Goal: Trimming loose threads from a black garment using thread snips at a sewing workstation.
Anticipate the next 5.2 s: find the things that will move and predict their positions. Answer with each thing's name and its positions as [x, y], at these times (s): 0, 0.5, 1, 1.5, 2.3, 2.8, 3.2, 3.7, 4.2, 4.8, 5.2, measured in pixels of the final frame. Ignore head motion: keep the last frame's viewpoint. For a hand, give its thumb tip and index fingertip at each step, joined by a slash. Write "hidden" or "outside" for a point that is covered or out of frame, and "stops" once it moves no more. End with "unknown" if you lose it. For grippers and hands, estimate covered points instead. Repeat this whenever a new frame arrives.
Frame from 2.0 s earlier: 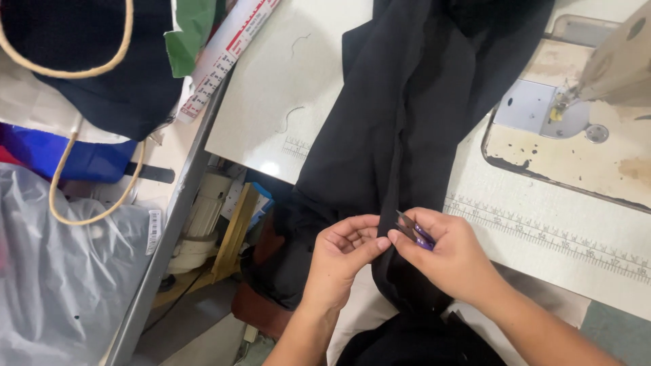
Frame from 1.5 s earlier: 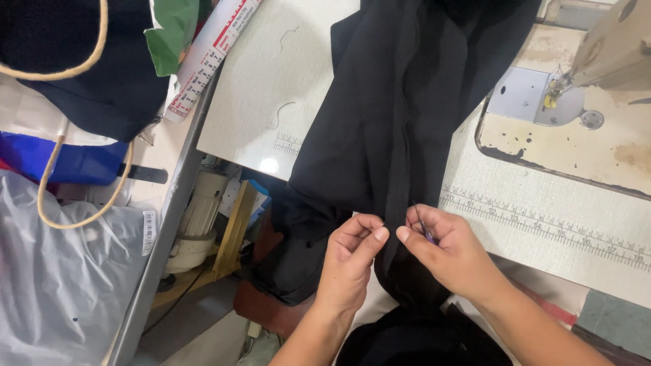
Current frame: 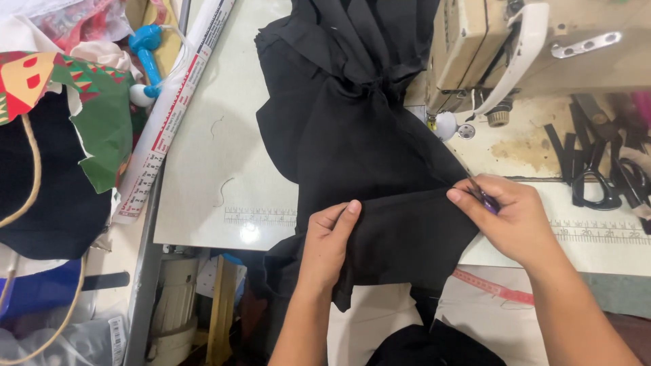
purple-handled thread snips: [482, 194] [420, 207] [427, 201] [432, 195] [363, 228] [360, 229] [356, 228] [374, 241] [370, 268] [377, 228] [375, 223]
left hand: [357, 202]/[346, 234] [346, 223]/[348, 199] [313, 223]/[328, 219] [313, 230]/[326, 227] [336, 227]/[338, 210] [338, 229]/[340, 213] [339, 230]/[341, 215] [342, 240]/[329, 218] [343, 242]/[346, 249] [332, 255]/[347, 257] [334, 247]/[344, 254]
right hand: [454, 196]/[458, 203] [405, 205]/[393, 202] [431, 184]/[403, 192] [434, 180]/[409, 187] [361, 237]/[360, 222] [361, 237]/[358, 223] [364, 237]/[366, 231] [354, 241]/[346, 224] [359, 266]/[355, 255] [369, 235]/[352, 233] [361, 244]/[373, 244]

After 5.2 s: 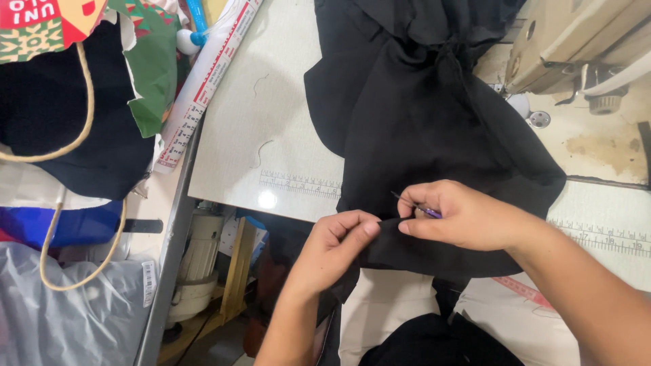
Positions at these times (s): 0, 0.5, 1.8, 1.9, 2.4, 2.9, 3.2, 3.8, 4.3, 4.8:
black garment: [427, 132] [425, 133] [438, 126] [439, 128] [427, 119] [430, 106] [423, 100] [427, 124] [432, 128] [440, 111]
purple-handled thread snips: [421, 207] [440, 259] [421, 241] [425, 246] [431, 241] [482, 237] [493, 212] [533, 245] [486, 250] [561, 229]
left hand: [376, 225]/[384, 234] [392, 250]/[384, 257] [419, 227]/[414, 226] [421, 225]/[416, 225] [445, 213]/[427, 217] [437, 209]/[436, 204] [445, 207]/[435, 210] [419, 211]/[435, 235] [457, 222]/[446, 239] [462, 210]/[456, 215]
right hand: [402, 227]/[415, 229] [425, 266]/[429, 240] [429, 254]/[428, 227] [433, 253]/[432, 229] [439, 249]/[437, 226] [466, 239]/[463, 209] [462, 214]/[462, 207] [494, 231]/[495, 228] [467, 246]/[468, 236] [523, 216]/[536, 203]

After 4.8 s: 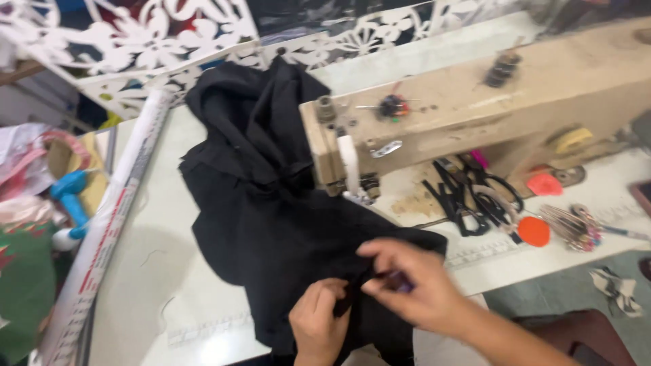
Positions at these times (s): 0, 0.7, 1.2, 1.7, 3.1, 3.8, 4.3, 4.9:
purple-handled thread snips: [395, 282] [376, 293] [364, 309] [362, 298] [385, 257] [375, 253] [342, 284] [356, 303]
left hand: [345, 291]/[342, 298] [336, 288]/[336, 306] [327, 289]/[330, 317] [333, 285]/[325, 301] [313, 276]/[327, 283] [310, 280]/[327, 281] [316, 280]/[330, 285] [324, 283]/[333, 289]
right hand: [370, 283]/[372, 270] [349, 295]/[335, 281] [359, 302]/[351, 296] [345, 295]/[348, 297] [358, 267]/[357, 260] [357, 255]/[351, 259] [335, 283]/[338, 273] [344, 310]/[348, 294]

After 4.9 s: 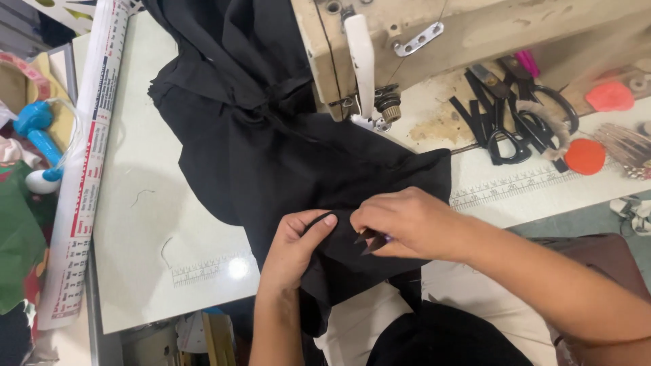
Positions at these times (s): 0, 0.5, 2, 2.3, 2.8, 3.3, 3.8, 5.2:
black garment: [300, 163] [294, 167] [318, 193] [321, 192] [323, 189] [324, 189] [327, 190] [330, 202]
purple-handled thread snips: [373, 240] [380, 224] [452, 289] [449, 280] [454, 272] [474, 281] [483, 285] [577, 313]
left hand: [336, 218]/[347, 224] [311, 241]/[326, 237] [421, 298]/[411, 320] [416, 295]/[407, 319] [422, 297]/[424, 302] [449, 315]/[444, 309] [461, 306]/[443, 285] [327, 220]/[324, 225]
right hand: [359, 247]/[364, 230] [353, 233]/[340, 217] [425, 293]/[439, 298] [425, 286]/[436, 295] [434, 279]/[427, 280] [453, 272]/[442, 270] [455, 291]/[443, 284] [518, 311]/[509, 308]

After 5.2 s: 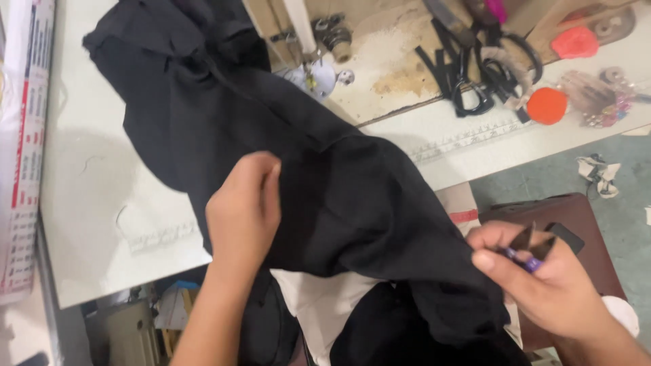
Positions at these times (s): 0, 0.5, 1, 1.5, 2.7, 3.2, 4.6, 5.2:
black garment: [285, 153] [286, 151] [285, 157] [274, 161] [253, 163] [258, 159] [251, 155] [253, 141]
purple-handled thread snips: [527, 254] [450, 254] [436, 247] [408, 245] [374, 268] [361, 217] [359, 327] [366, 248]
left hand: [282, 171]/[279, 177] [400, 255]/[401, 266] [379, 256]/[382, 278] [352, 275]/[366, 274] [310, 255]/[323, 277] [323, 270]/[333, 253] [315, 279]/[334, 272] [337, 260]/[347, 268]
right hand: [473, 256]/[465, 255] [408, 275]/[420, 266] [403, 259]/[412, 262] [374, 251]/[353, 239] [335, 269]/[324, 261] [337, 237]/[345, 242] [348, 318]/[347, 307] [348, 267]/[333, 271]

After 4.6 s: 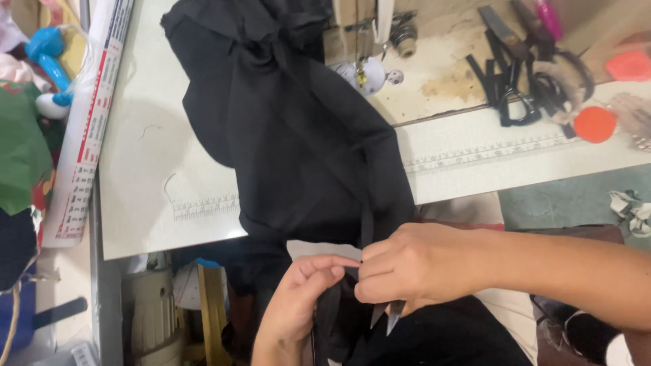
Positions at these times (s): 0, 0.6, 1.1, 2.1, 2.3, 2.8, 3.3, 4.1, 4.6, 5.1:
black garment: [300, 142] [309, 127] [307, 123] [313, 139] [318, 139] [318, 137] [320, 135] [304, 131] [311, 130] [310, 138]
purple-handled thread snips: [388, 313] [406, 235] [413, 231] [436, 258] [437, 255] [446, 247] [491, 246] [484, 210] stops
left hand: [344, 268]/[362, 264] [369, 250]/[377, 259] [341, 260]/[337, 255] [400, 255]/[396, 276] [398, 255]/[392, 278] [400, 248]/[398, 271] [421, 228]/[434, 194] [413, 179]/[400, 201] [440, 209]/[436, 210] [410, 198]/[417, 209]
right hand: [377, 304]/[378, 293] [387, 251]/[373, 253] [390, 233]/[388, 232] [409, 253]/[413, 268] [413, 254]/[425, 273] [419, 243]/[432, 265] [456, 241]/[449, 251] [456, 213]/[440, 217] [457, 216]/[441, 227] [456, 217]/[438, 221]

